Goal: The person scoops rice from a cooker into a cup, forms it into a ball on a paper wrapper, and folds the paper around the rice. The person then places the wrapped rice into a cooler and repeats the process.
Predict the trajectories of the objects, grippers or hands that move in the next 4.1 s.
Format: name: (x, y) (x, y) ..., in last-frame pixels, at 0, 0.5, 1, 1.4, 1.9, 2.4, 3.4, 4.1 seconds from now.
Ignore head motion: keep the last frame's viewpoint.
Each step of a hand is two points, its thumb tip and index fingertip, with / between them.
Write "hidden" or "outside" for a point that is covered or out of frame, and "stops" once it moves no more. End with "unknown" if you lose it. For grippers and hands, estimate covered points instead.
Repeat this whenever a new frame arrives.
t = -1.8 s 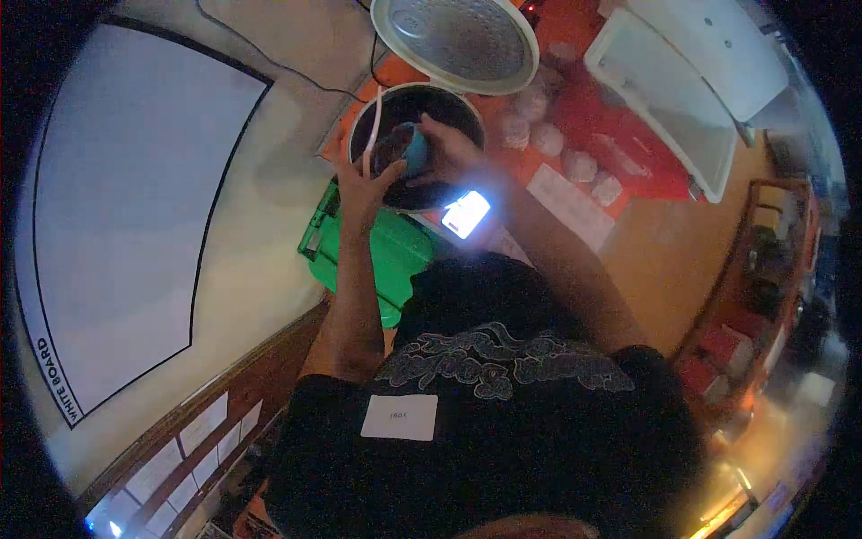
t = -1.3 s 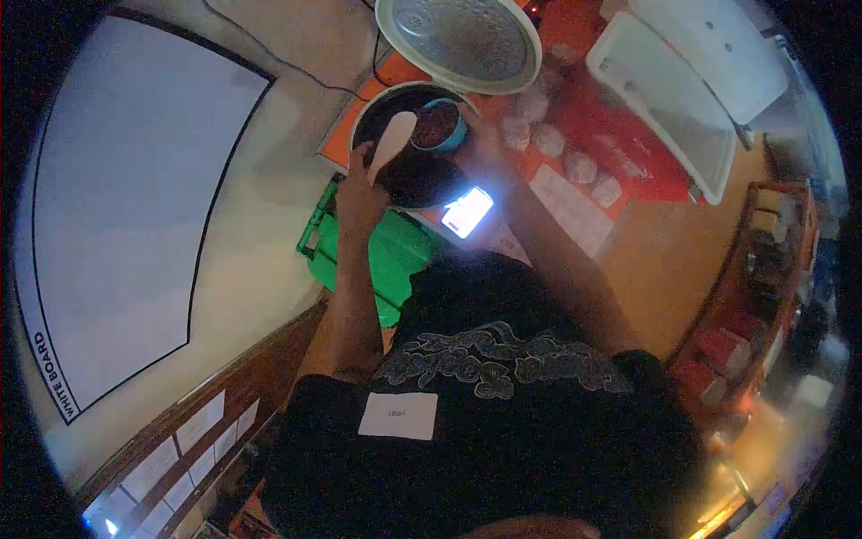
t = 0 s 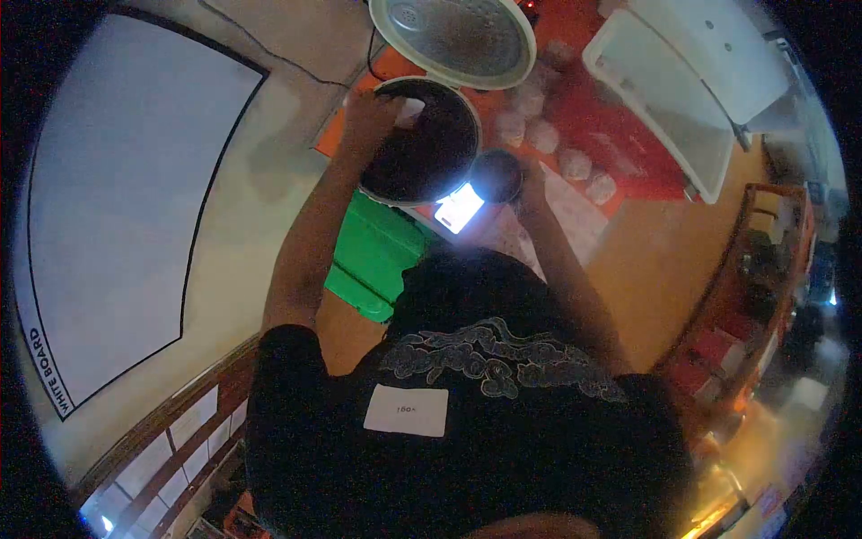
white rice paddle: (401, 112) (423, 135) (419, 150) (377, 133) (394, 122) (400, 142) (389, 125) (391, 127)
blue plastic cup: (496, 177) (492, 182) (489, 183) (485, 141) (423, 129) (431, 130) (419, 137) (432, 118)
left hand: (398, 113)/(395, 98) (422, 135)/(423, 123) (410, 152)/(417, 140) (372, 144)/(378, 126) (375, 166)/(385, 133) (382, 172)/(386, 154) (374, 155)/(378, 141) (358, 166)/(368, 142)
right hand: (519, 151)/(495, 150) (511, 155)/(490, 153) (513, 157)/(489, 160) (509, 123)/(491, 117) (440, 105)/(427, 106) (446, 102)/(426, 100) (444, 107)/(419, 113) (450, 87)/(424, 96)

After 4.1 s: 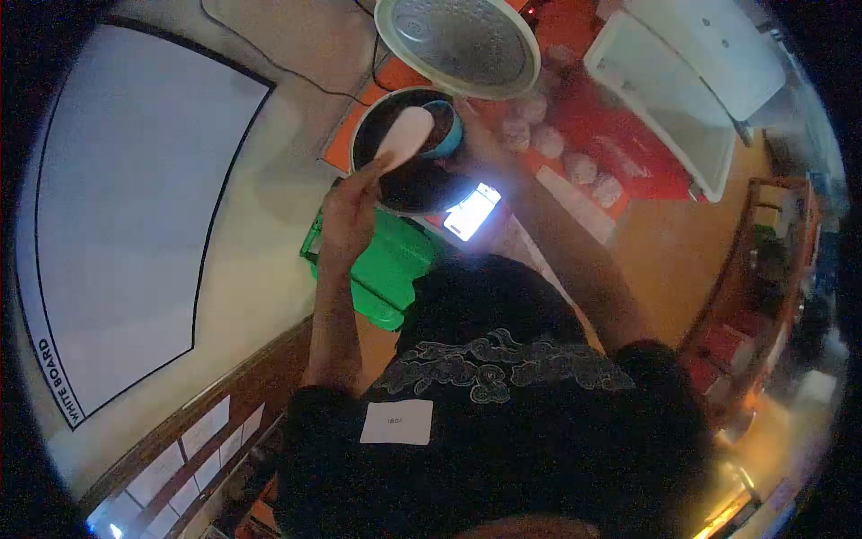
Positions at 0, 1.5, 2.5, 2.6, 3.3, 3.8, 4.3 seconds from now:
white rice paddle: (401, 140) (375, 138) (411, 135) (418, 139) (402, 181) (411, 169) (411, 169)
blue plastic cup: (440, 129) (431, 138) (428, 125) (423, 128) (498, 152) (518, 167) (519, 176)
dark rice ball: hidden hidden hidden hidden (496, 150) (516, 164) (518, 173)
left hand: (370, 178)/(380, 155) (357, 182)/(367, 168) (393, 173)/(400, 156) (414, 175)/(414, 149) (394, 178)/(379, 144) (375, 208)/(375, 171) (327, 185)/(321, 167)
right hand: (456, 99)/(431, 108) (443, 141)/(425, 113) (436, 117)/(431, 102) (440, 115)/(436, 104) (529, 141)/(513, 130) (535, 166)/(526, 150) (561, 166)/(528, 150)

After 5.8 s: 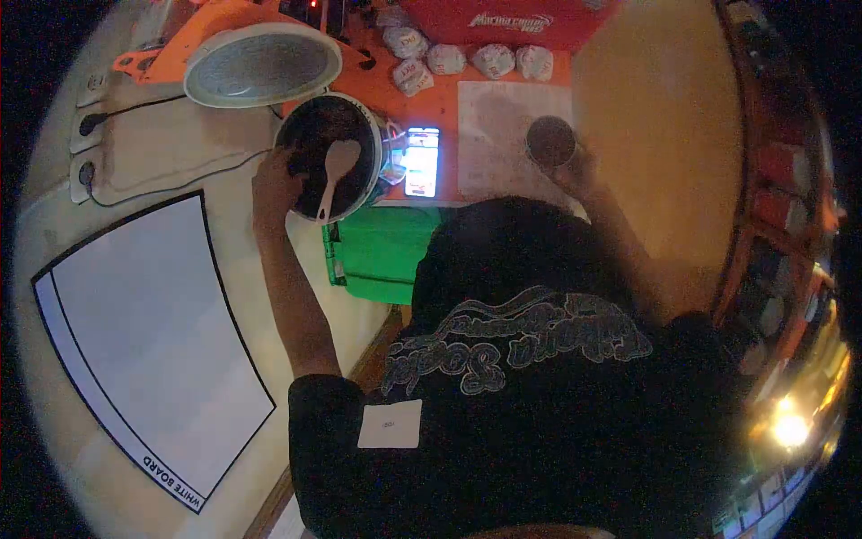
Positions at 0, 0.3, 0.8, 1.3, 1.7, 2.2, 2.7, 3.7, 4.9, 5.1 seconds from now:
blue plastic cup: (551, 143) (553, 145) (556, 142) (513, 148) (520, 148) (505, 130) (442, 100) stops
printed paper wrapper: (509, 140) (509, 140) (509, 140) (509, 140) (509, 140) (518, 163) (515, 167) (527, 181) (504, 177) (502, 174)
dark rice ball: (550, 140) (552, 142) (553, 137) (540, 142) (530, 146) (517, 152) (517, 152) (521, 159) (515, 158) (516, 155)
left hand: (298, 168)/(296, 152) (301, 171)/(300, 158) (470, 164)/(468, 140) (498, 177)/(484, 131) (522, 167)/(518, 129) (507, 146)/(492, 109) (491, 165)/(487, 148) (499, 175)/(498, 169) (468, 186)/(449, 163) (462, 157)/(449, 146)
right hand: (578, 133)/(549, 126) (581, 136)/(550, 129) (550, 139)/(547, 127) (510, 169)/(525, 127) (516, 174)/(541, 127) (534, 172)/(542, 134) (544, 185)/(543, 173) (554, 184)/(553, 177) (529, 196)/(518, 171) (526, 195)/(517, 172)

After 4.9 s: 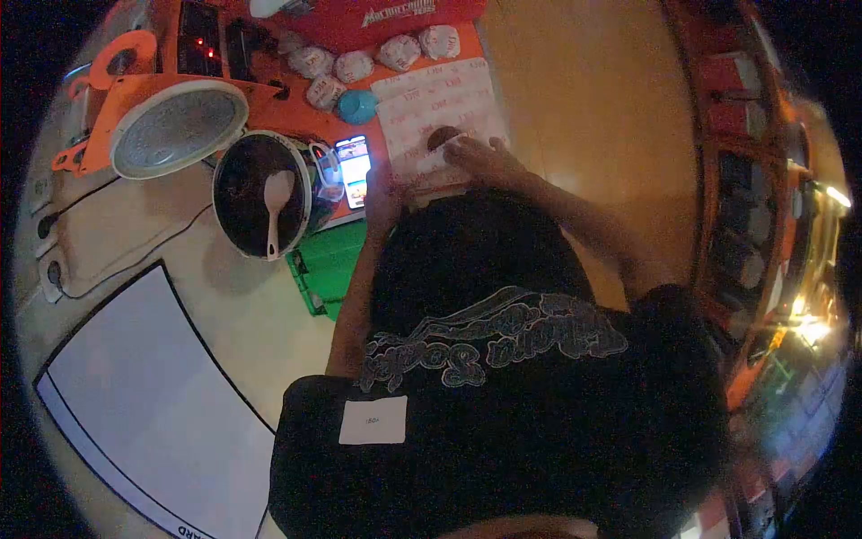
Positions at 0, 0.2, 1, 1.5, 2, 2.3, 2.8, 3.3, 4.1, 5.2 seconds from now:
printed paper wrapper: (434, 162) (430, 159) (448, 150) (453, 153) (431, 157) (427, 162) (449, 149) (449, 142) (449, 146) (428, 151)
left hand: (405, 182)/(381, 165) (390, 155)/(375, 149) (434, 166)/(433, 158) (432, 174)/(432, 168) (392, 161)/(385, 166) (392, 156)/(387, 161) (438, 181)/(434, 172) (428, 162)/(423, 159) (432, 170)/(430, 159) (413, 164)/(403, 146)
right hand: (470, 173)/(451, 152) (467, 173)/(450, 154) (465, 179)/(457, 155) (504, 113)/(504, 101) (452, 163)/(446, 152) (454, 164)/(448, 154) (470, 158)/(467, 150) (468, 142)/(473, 135) (474, 152)/(473, 145) (436, 134)/(433, 124)

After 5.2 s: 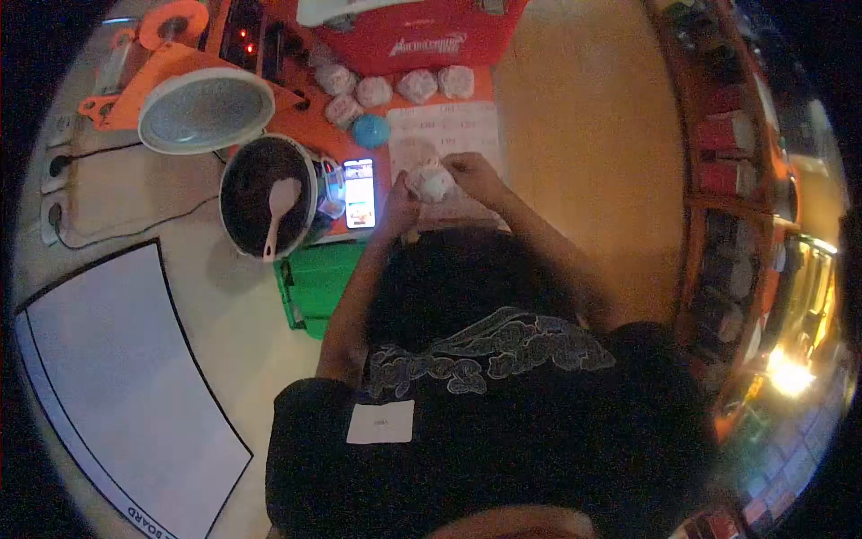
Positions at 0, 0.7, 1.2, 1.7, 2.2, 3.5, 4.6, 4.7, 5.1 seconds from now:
white rice paddle: (279, 209) (279, 209) (279, 209) (279, 209) (280, 202) (287, 176) (255, 181) (249, 179) (293, 199)
blue plastic cup: (369, 131) (369, 131) (369, 131) (369, 131) (369, 131) (344, 192) (340, 193) stops
printed paper wrapper: (431, 182) (419, 170) outside outside outside hidden hidden hidden hidden
left hand: (415, 193)/(408, 175) (405, 179)/(377, 144) (395, 151)/(388, 132) (386, 145)/(382, 133) (254, 171)/(244, 163) (262, 175)/(258, 173) (235, 199)/(237, 193) (232, 196)/(233, 192) (271, 218)/(269, 215)
right hand: (440, 167)/(438, 158) (420, 138)/(397, 144) outside outside outside (313, 181)/(311, 174) (311, 168)/(313, 182) stops

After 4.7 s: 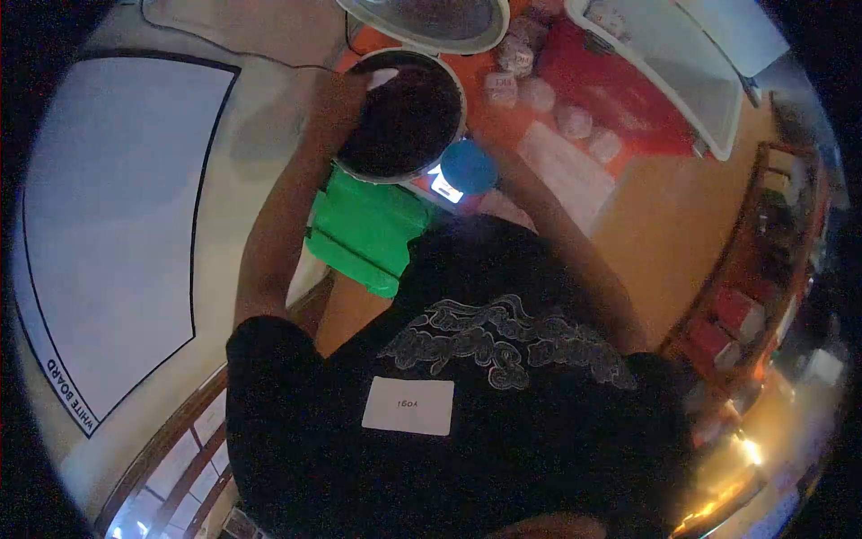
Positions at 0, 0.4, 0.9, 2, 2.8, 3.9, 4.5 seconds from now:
white rice paddle: (376, 80) (402, 128) (365, 119) (349, 119) (317, 93) (397, 127) (350, 104)
blue plastic cup: (469, 166) (468, 167) (467, 170) (448, 105) (421, 98) (476, 156) (432, 108)
left hand: (367, 91)/(368, 87) (390, 141)/(387, 136) (360, 119)/(356, 110) (340, 121)/(345, 111) (304, 96)/(303, 73) (402, 138)/(414, 126) (349, 111)/(342, 92)
right hand: (474, 135)/(457, 143) (473, 135)/(456, 146) (473, 136)/(457, 146) (448, 95)/(457, 84) (419, 100)/(427, 74) (474, 157)/(472, 144) (431, 94)/(427, 89)

